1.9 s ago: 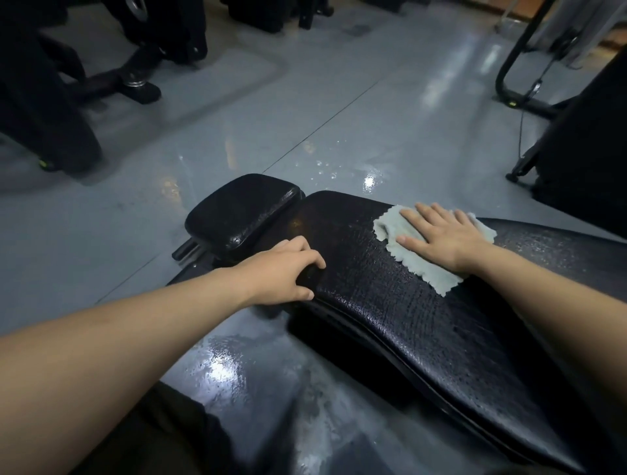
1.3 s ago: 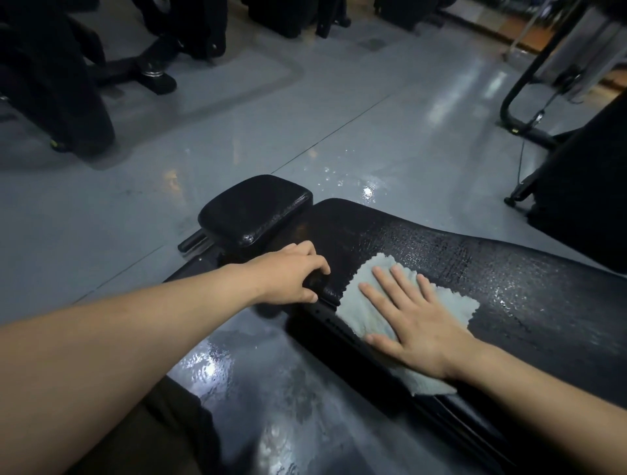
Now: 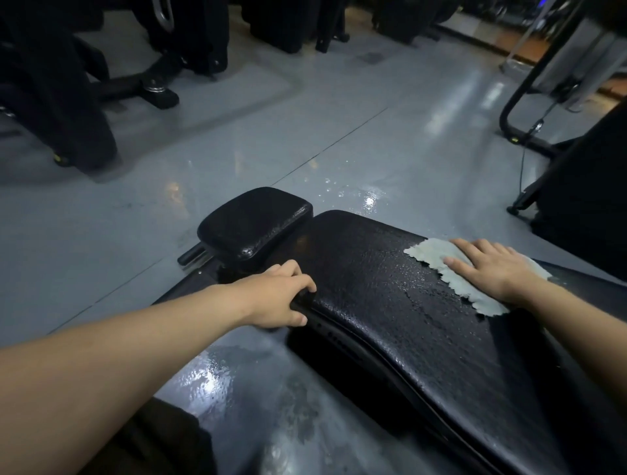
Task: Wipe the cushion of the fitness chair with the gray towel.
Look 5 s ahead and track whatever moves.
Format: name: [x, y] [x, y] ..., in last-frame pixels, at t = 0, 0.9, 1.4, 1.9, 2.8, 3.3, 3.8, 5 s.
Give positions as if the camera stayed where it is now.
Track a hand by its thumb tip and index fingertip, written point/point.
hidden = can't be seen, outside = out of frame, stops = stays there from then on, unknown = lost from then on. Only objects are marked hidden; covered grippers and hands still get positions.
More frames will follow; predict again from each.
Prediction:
gray towel: [474, 274] [327, 238] [321, 284] [448, 364] [332, 281] [315, 256] [369, 256] [319, 269]
left hand: [309, 318]/[317, 288] [299, 299]/[295, 288] [281, 285]/[277, 276] [294, 285]/[289, 274] [295, 282]/[297, 261] [273, 258]/[275, 238] [288, 256]/[290, 238] [294, 235]/[294, 219]
right hand: [449, 258]/[454, 238] [294, 231]/[304, 218] [300, 306]/[289, 272] [421, 371]/[411, 310] [296, 284]/[302, 245] [283, 254]/[285, 228] [350, 256]/[351, 229] [329, 236]/[331, 218]

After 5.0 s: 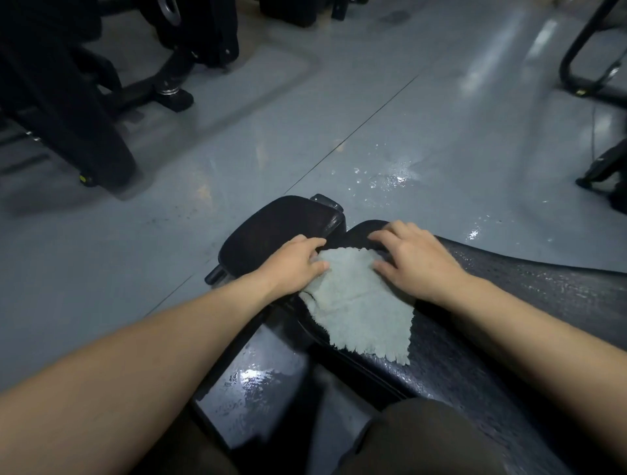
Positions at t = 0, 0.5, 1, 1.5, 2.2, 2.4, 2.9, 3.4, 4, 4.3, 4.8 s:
gray towel: [361, 302] [321, 278] [280, 261] [268, 253] [282, 217] [291, 217] [264, 252] [281, 215] [266, 247] [304, 221] [279, 222]
left hand: [328, 262]/[325, 239] [274, 245]/[272, 249] [236, 234]/[236, 237] [219, 254]/[219, 239] [236, 254]/[226, 244] [233, 259]/[226, 245] [219, 256]/[222, 265] [219, 260]/[219, 259] [234, 279]/[220, 273] [241, 287]/[227, 262] [229, 269]/[222, 249]
right hand: [370, 262]/[370, 237] [337, 229]/[344, 229] [291, 210]/[294, 206] [250, 292]/[236, 261] [256, 220]/[260, 201] [276, 217]/[284, 194] [230, 285]/[231, 245] [252, 221]/[259, 200] [235, 272]/[230, 244] [290, 229]/[290, 207] [244, 237]/[246, 213]

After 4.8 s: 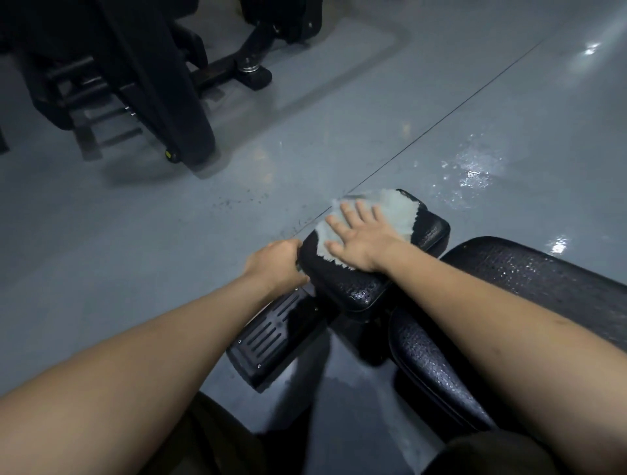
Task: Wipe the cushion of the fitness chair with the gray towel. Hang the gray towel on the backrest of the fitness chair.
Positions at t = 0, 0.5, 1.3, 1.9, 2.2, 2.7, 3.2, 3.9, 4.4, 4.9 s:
gray towel: [367, 225] [368, 253] [353, 263] [355, 274] [373, 266] outside hidden hidden hidden hidden
left hand: [310, 273]/[303, 248] [312, 258]/[310, 236] [304, 248]/[305, 229] [313, 249]/[310, 249] [345, 229]/[342, 228] outside unknown
right hand: [328, 238]/[330, 210] [348, 268]/[339, 237] [322, 297]/[310, 253] [379, 236]/[381, 234] [433, 237]/[435, 233] outside unknown

